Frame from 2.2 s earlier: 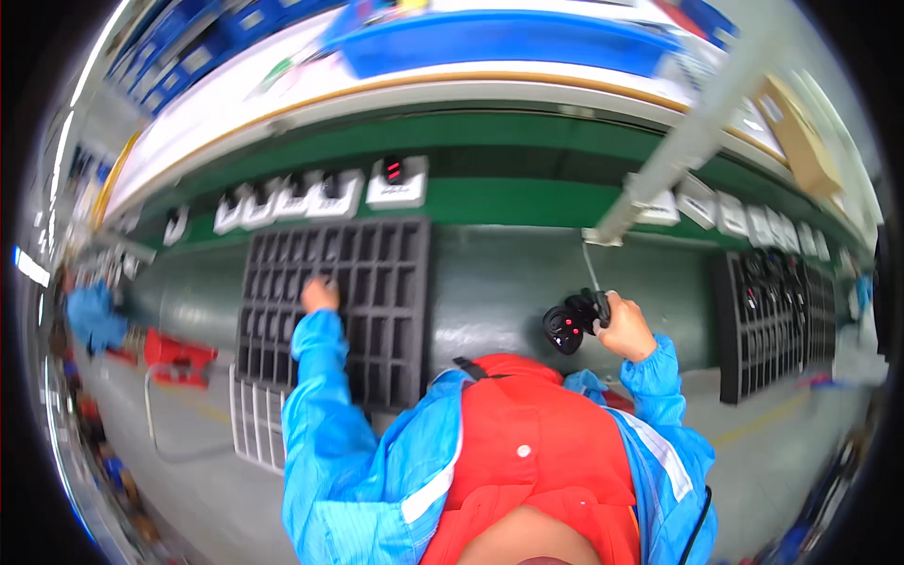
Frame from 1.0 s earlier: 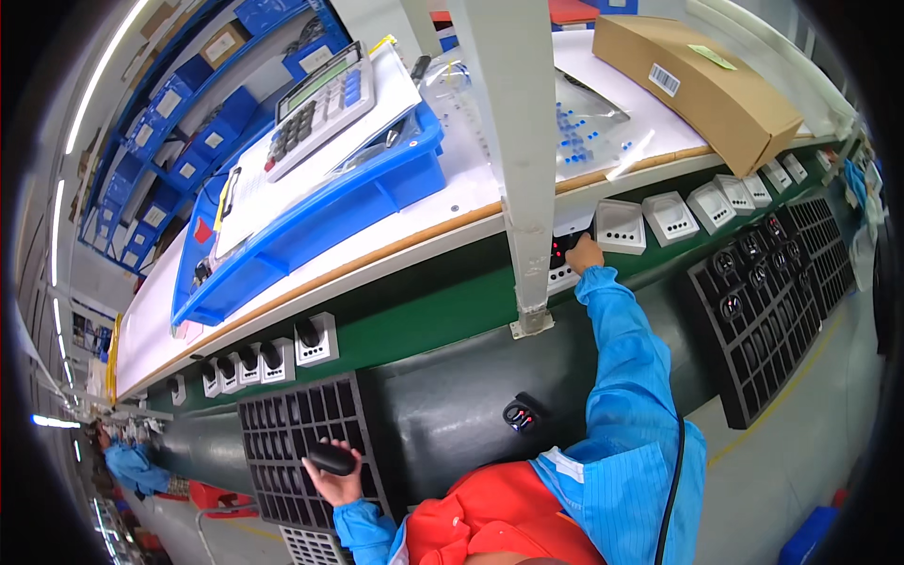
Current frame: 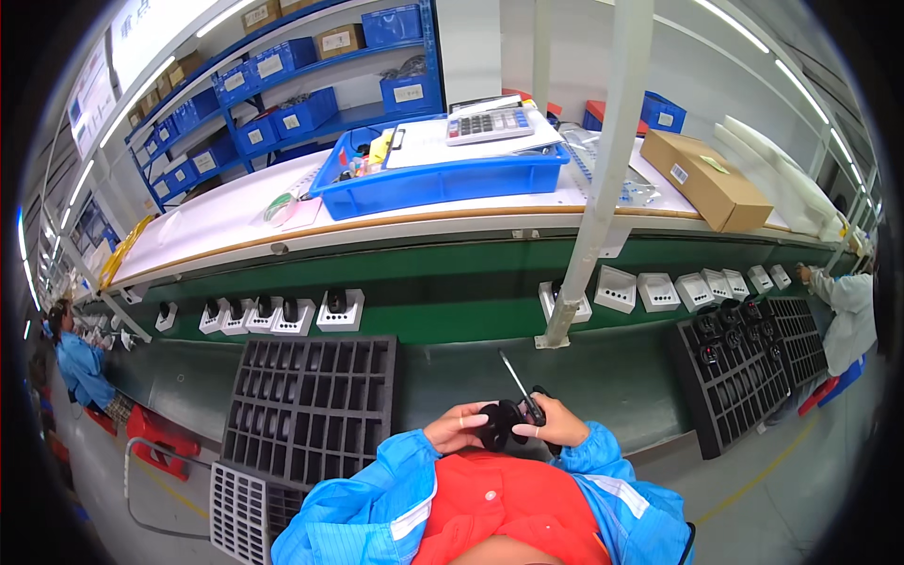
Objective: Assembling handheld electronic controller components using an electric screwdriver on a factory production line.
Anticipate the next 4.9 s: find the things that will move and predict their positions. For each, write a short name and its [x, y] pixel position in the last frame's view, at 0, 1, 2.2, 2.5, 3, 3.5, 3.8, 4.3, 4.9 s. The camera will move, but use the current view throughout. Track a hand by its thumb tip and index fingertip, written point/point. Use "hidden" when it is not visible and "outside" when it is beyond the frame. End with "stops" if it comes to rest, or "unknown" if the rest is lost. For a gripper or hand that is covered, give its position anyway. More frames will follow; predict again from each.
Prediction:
black-handled screwdriver: [525, 395] [477, 422] [620, 350] [616, 295] [626, 313] [636, 331] [634, 379] [562, 406] [493, 406]
black earbud charging case: [499, 424] [429, 401] [593, 345] [599, 286] [574, 285] [549, 284] stops
left hand: [485, 414]/[502, 405] [431, 396]/[433, 381] [480, 409]/[485, 410] [466, 416]/[468, 417] [443, 429]/[447, 429] [299, 423]/[293, 424] [290, 424]/[285, 423] [291, 422]/[277, 412] [291, 411]/[286, 406]
right hand: [516, 429]/[525, 407] [496, 445]/[493, 442] [612, 365]/[622, 361] [609, 302]/[618, 302] [578, 294]/[581, 287] [625, 340]/[630, 340] [620, 395]/[626, 389] [548, 436]/[560, 422] [486, 440]/[495, 423]

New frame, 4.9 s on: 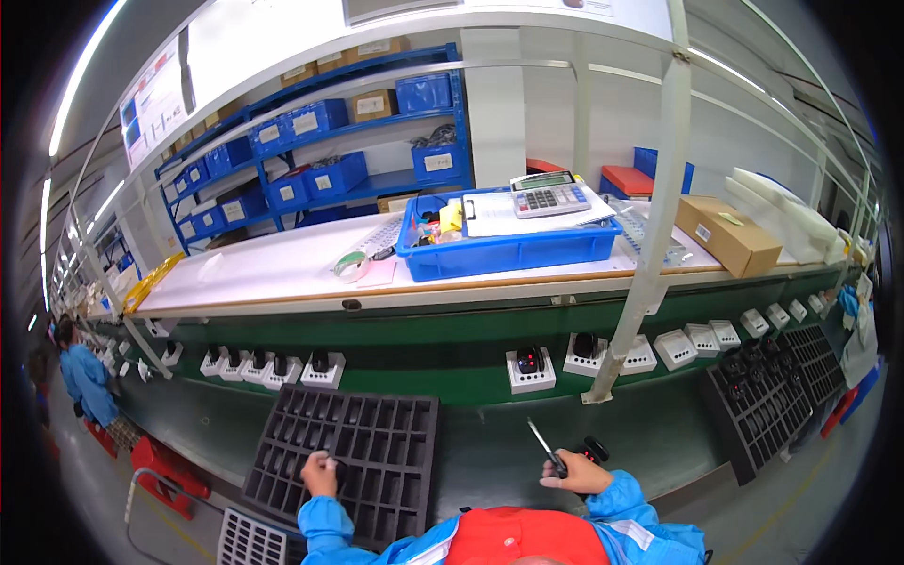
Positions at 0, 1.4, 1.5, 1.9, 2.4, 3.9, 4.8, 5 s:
black-handled screwdriver: [549, 452] [538, 444] [532, 443] [534, 433] [536, 437] [547, 472] [550, 434] [552, 436]
black earbud charging case: [338, 475] [361, 461] [373, 460] [519, 461] [535, 463] [490, 448] [505, 455] [542, 456]
left hand: [329, 461]/[324, 456] [346, 457]/[350, 453] [356, 454]/[364, 448] [498, 440]/[525, 460] [510, 442]/[534, 468] [480, 440]/[490, 433] [499, 448]/[505, 443] [535, 457]/[543, 457]
right hand: [544, 484]/[550, 468] [537, 478]/[542, 461] [532, 477]/[536, 460] [529, 468]/[540, 452] [530, 486]/[539, 455] [555, 497]/[554, 488] [549, 463]/[558, 451] [560, 462]/[567, 448]

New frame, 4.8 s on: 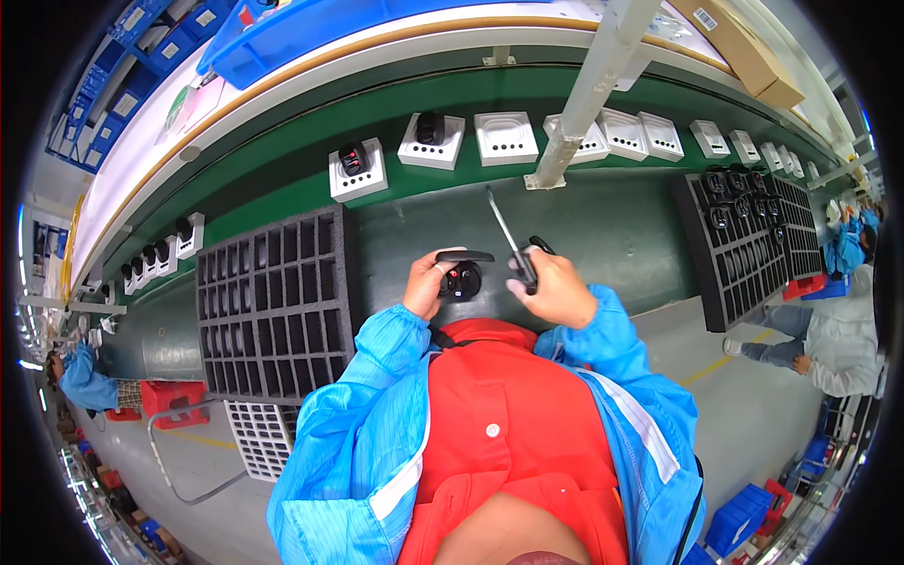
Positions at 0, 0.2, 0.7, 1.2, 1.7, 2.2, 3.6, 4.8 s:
black-handled screwdriver: [513, 244] [515, 244] [632, 173] [623, 191] [612, 214] [595, 247] [465, 239] [444, 252]
black earbud charging case: [460, 275] [503, 283] [643, 127] [561, 127] [496, 150] stops
black earbud charging case: hidden hidden hidden hidden hidden hidden [239, 288] [444, 304]
left hand: [453, 259]/[461, 251] [497, 268]/[507, 266] [478, 269]/[482, 270] [385, 302]/[390, 303] [268, 295]/[263, 296] [263, 288]/[259, 292] [244, 290]/[238, 293] [432, 291]/[449, 293]
right hand: [514, 283]/[524, 267] [527, 278]/[535, 260] [624, 181]/[634, 179] [579, 153]/[582, 145] [636, 197]/[642, 184] [584, 271]/[583, 266] [463, 268]/[466, 261] [454, 288]/[457, 269]

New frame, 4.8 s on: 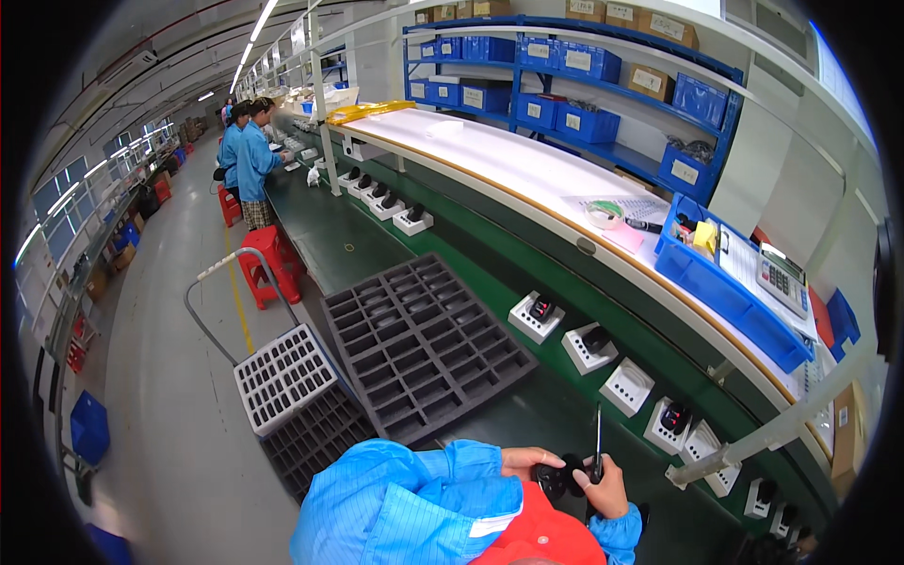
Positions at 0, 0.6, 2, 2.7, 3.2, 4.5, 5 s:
black-handled screwdriver: [597, 449] [564, 474] [583, 381] [563, 404] [583, 364] [623, 348] [559, 399]
black earbud charging case: [559, 476] [546, 421] [541, 382] [525, 373] [561, 369] [573, 309] [573, 309]
black earbud charging case: hidden hidden hidden hidden hidden [478, 312] [534, 421]
left hand: [564, 462]/[569, 474] [534, 414]/[543, 409] [529, 387]/[535, 389] [517, 379]/[524, 375] [529, 382]/[531, 383] [479, 319]/[473, 308] [541, 404]/[547, 410]
right hand: [578, 474]/[590, 466] [566, 501]/[566, 495] [567, 403]/[576, 401] [556, 433]/[562, 422] [573, 380]/[581, 379] [608, 356]/[616, 354] [531, 428]/[555, 419]

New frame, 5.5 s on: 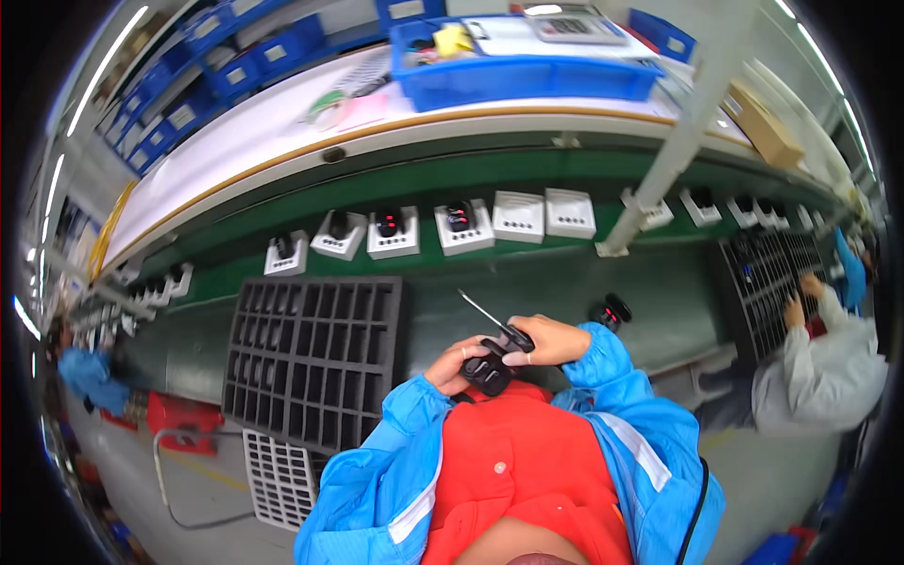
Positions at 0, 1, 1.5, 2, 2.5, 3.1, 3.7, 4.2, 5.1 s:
black-handled screwdriver: [500, 325] [516, 335] [488, 275] [518, 191] [525, 191] [504, 219] [457, 266] [489, 288] [513, 343]
black earbud charging case: [489, 369] [456, 322] [494, 313] [482, 187] [431, 212] stops
black earbud charging case: hidden hidden hidden hidden hidden hidden [421, 307] [467, 343] [455, 326]
left hand: [484, 349]/[501, 344] [442, 315]/[446, 304] [488, 312]/[492, 309] [371, 321]/[377, 322] [306, 306]/[296, 306] [312, 301]/[301, 298] [414, 307]/[419, 290] [450, 327]/[478, 315] [440, 317]/[448, 303]
right hand: [510, 361]/[511, 339] [541, 359]/[536, 356] [503, 302]/[508, 284] [503, 203]/[518, 198] [502, 199]/[515, 187] [496, 247]/[508, 239] [450, 296]/[455, 283] [484, 330]/[492, 311] [541, 364]/[533, 361]

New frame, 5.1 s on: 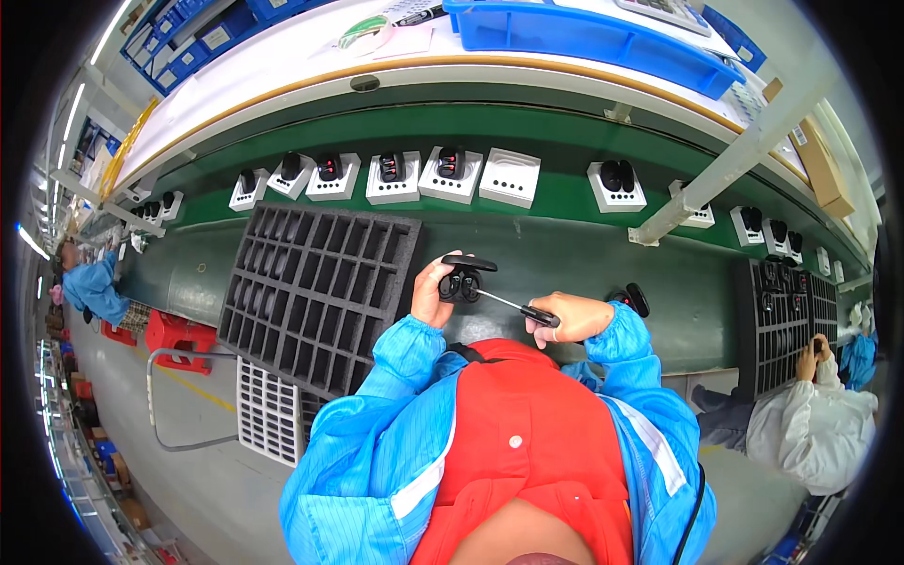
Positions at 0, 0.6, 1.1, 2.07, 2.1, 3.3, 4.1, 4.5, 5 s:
black-handled screwdriver: [520, 308] [498, 245] [526, 154] [544, 217] [547, 225] [495, 261] [530, 250] [508, 313] [507, 309]
black earbud charging case: [463, 278] [480, 284] [492, 169] [433, 158] stops
black earbud charging case: hidden hidden hidden hidden hidden [485, 292] [484, 315] [446, 288] [442, 292]
left hand: [449, 266]/[460, 253] [477, 273]/[482, 267] [426, 281]/[435, 281] [300, 239]/[289, 239] [300, 242]/[287, 244] [472, 269]/[495, 277] [478, 292]/[499, 292] [438, 279]/[443, 264] [431, 286]/[433, 273]
right hand: [544, 335]/[536, 330] [503, 280]/[515, 261] [518, 174]/[532, 168] [530, 231]/[547, 227] [531, 239]/[549, 235] [480, 301]/[503, 279] [528, 292]/[533, 273] [530, 339]/[525, 333] [529, 334]/[525, 329]

